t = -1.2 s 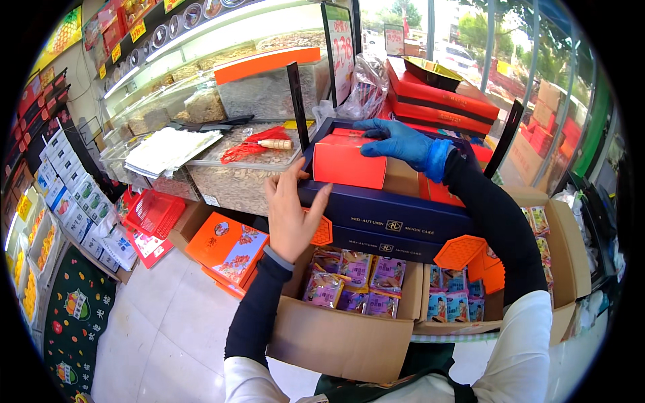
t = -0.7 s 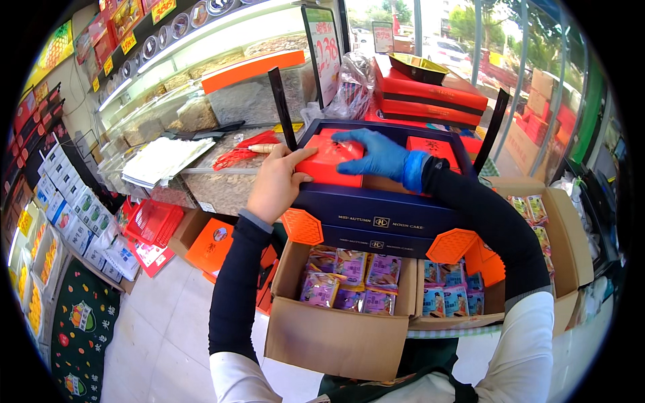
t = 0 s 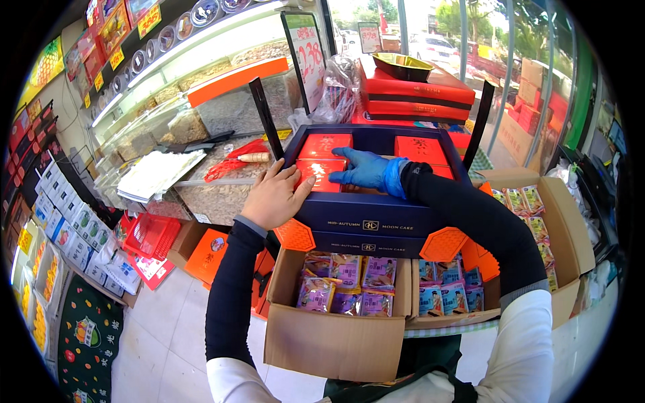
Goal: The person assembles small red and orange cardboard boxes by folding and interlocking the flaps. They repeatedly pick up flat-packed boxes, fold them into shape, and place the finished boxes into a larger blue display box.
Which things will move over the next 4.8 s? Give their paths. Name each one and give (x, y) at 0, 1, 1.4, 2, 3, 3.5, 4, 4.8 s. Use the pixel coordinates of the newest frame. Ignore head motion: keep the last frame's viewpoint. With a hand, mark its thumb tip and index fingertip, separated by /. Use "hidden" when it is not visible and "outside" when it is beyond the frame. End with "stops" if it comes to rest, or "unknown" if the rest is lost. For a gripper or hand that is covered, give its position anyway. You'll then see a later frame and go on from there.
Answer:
small red cardboard box: (321, 175) (353, 188) stops
orange folding cardboard box: (482, 256) (483, 234) (473, 226) (495, 224) (433, 332) (431, 343) (445, 335) (440, 352)
left hand: (309, 185)/(297, 175) (337, 157)/(338, 140) (362, 297)/(383, 280) (401, 345)/(398, 321) (428, 395)/(425, 361) (437, 396)/(428, 362) (451, 353)/(425, 305) (440, 378)/(441, 337)
right hand: (328, 181)/(332, 152) (488, 238)/(499, 214) (486, 239)/(486, 218) (522, 237)/(526, 213) (467, 343)/(477, 313) (463, 352)/(468, 317) (460, 376)/(460, 338) (453, 370)/(468, 329)

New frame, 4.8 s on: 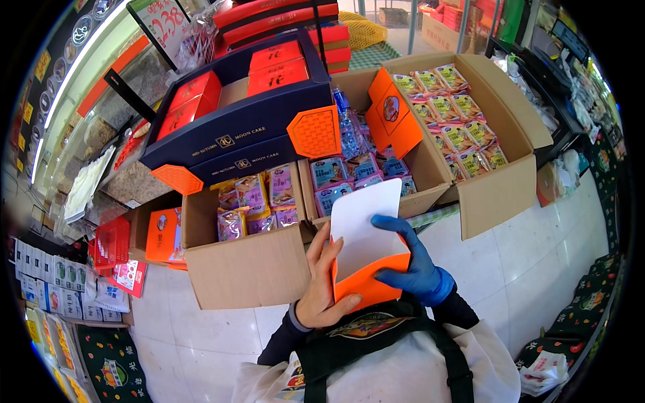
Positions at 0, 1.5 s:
orange folding cardboard box: (369, 257) (360, 291)
left hand: (361, 289)/(340, 238) (337, 290)/(334, 269)
right hand: (378, 276)/(379, 223) (378, 281)/(368, 260)

